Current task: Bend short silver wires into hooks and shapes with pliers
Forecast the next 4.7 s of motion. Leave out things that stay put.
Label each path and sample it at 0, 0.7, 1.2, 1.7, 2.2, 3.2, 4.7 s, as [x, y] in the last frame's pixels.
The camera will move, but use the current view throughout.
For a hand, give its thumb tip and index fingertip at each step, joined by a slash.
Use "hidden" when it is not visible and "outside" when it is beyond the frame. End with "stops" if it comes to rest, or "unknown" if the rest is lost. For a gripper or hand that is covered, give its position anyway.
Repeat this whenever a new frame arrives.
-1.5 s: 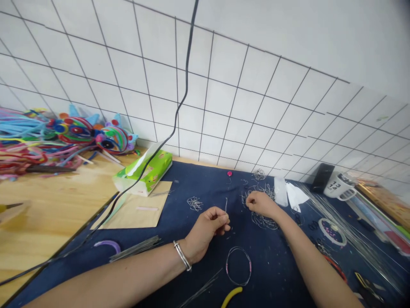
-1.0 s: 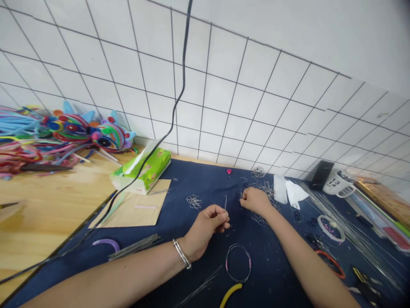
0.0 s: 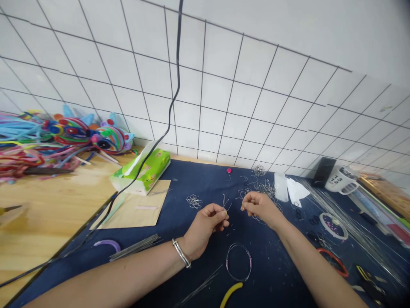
bunch of short bent silver wires: [224, 204] [220, 202] [217, 198] [219, 199] [225, 202] [232, 210] [233, 214]
short curved silver wire: [236, 200] [226, 201] [230, 207] [228, 213] [232, 206] hidden hidden
left hand: [227, 212]/[225, 215] [224, 210]/[223, 212] [221, 204]/[220, 208] [224, 207]/[223, 212] [226, 210]/[226, 214] [229, 212]/[230, 219] [233, 217]/[234, 224]
right hand: [245, 204]/[244, 206] [229, 202]/[230, 205] [238, 206]/[237, 208] [234, 213]/[235, 216] [240, 207]/[241, 210] [242, 211]/[243, 214] [237, 203]/[230, 201]

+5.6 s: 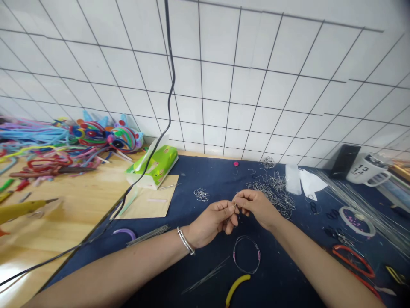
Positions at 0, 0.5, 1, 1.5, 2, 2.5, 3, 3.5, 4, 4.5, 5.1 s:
bunch of short bent silver wires: [233, 205] [238, 201] [235, 204] [237, 203] [235, 212] [241, 212] [238, 211] [234, 210] [232, 207] stops
thin silver wire ring: hidden hidden hidden hidden hidden hidden hidden hidden hidden [283, 200] [305, 204]
left hand: [234, 206]/[238, 212] [239, 217]/[243, 207] [236, 219]/[232, 215] [236, 210]/[235, 212] [238, 216]/[236, 219] [242, 219]/[239, 222] [239, 213]/[240, 214] [238, 212]/[237, 211] [235, 209]/[235, 209] stops
right hand: [238, 198]/[235, 202] [245, 189]/[242, 193] [242, 192]/[239, 195] [243, 193]/[241, 197] [238, 204]/[235, 207] [242, 201]/[239, 203] [240, 200]/[236, 202] [251, 196]/[247, 198] [288, 220]/[282, 221] [279, 191]/[276, 193] [301, 193]/[299, 196]

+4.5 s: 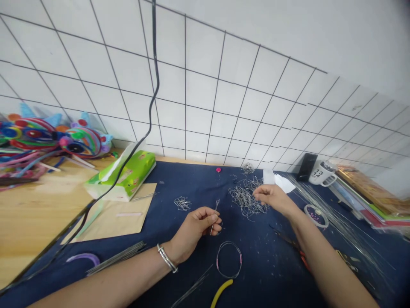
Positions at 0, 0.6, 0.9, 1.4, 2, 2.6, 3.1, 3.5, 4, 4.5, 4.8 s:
thin silver wire ring: [261, 204] [279, 205] [279, 214] [277, 219] stops
right hand: [258, 195]/[256, 197] [276, 196]/[274, 198] [279, 206]/[277, 208] [276, 209]/[275, 210] [256, 197]/[253, 197] [251, 174]/[247, 174] [251, 202]/[251, 201] [261, 195]/[258, 197] [246, 195]/[240, 194] [248, 192]/[246, 192] [250, 189]/[249, 190]

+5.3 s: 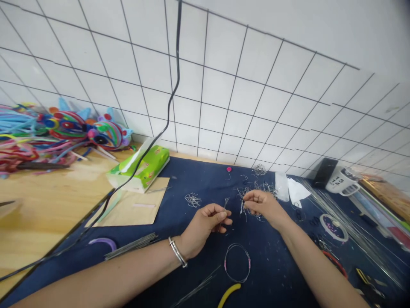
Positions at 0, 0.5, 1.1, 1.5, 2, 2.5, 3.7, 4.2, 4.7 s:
bunch of short bent silver wires: [225, 206] [231, 214] [232, 222] [231, 219] [231, 224] [230, 218] [230, 214] stops
U-shaped silver wire: [242, 206] hidden hidden hidden hidden [237, 223] [245, 216] [245, 216] hidden
left hand: [227, 213]/[227, 215] [231, 219]/[230, 220] [231, 226]/[230, 227] [231, 224]/[231, 228] [233, 227]/[233, 230] [232, 221]/[230, 226] [231, 218]/[230, 222] stops
right hand: [247, 203]/[245, 200] [238, 212]/[235, 211] [238, 219]/[238, 223] [237, 223]/[231, 217] [236, 221]/[233, 223] [243, 213]/[241, 217] unknown

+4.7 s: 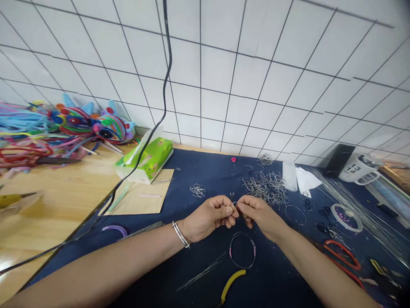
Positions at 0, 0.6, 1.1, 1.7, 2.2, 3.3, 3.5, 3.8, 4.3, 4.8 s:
bunch of short bent silver wires: [232, 204] [236, 212] [235, 206] [237, 206] [236, 205] [235, 212] [238, 211] [240, 208] [240, 212] [236, 210]
left hand: [234, 209]/[233, 212] [237, 215]/[234, 217] [235, 212]/[234, 213] [236, 211]/[237, 217] [236, 210]/[237, 216] [237, 218]/[237, 231] [236, 216]/[239, 223] [239, 218]/[242, 219] [241, 219]/[242, 228] [239, 216]/[237, 223]
right hand: [240, 205]/[239, 212] [244, 215]/[239, 218] [242, 216]/[242, 222] [240, 208]/[244, 210] [241, 207]/[239, 213] [240, 213]/[237, 217] [241, 208]/[239, 214] [245, 201]/[244, 207] [242, 202]/[239, 205] [241, 203]/[237, 207]

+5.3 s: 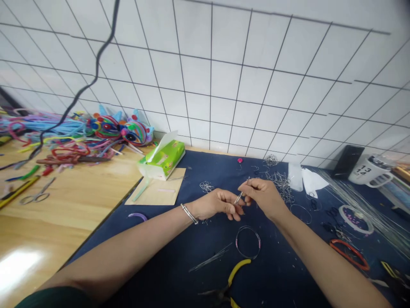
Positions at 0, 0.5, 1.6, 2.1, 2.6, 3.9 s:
left hand: [237, 211]/[244, 206] [236, 217]/[241, 210] [237, 217]/[236, 211] [239, 214]/[235, 210] [239, 203]/[242, 207] [238, 203]/[236, 206]
right hand: [244, 187]/[243, 192] [248, 189]/[245, 193] [243, 190]/[240, 194] [244, 190]/[240, 194] [241, 195]/[239, 201] [240, 195]/[239, 200]

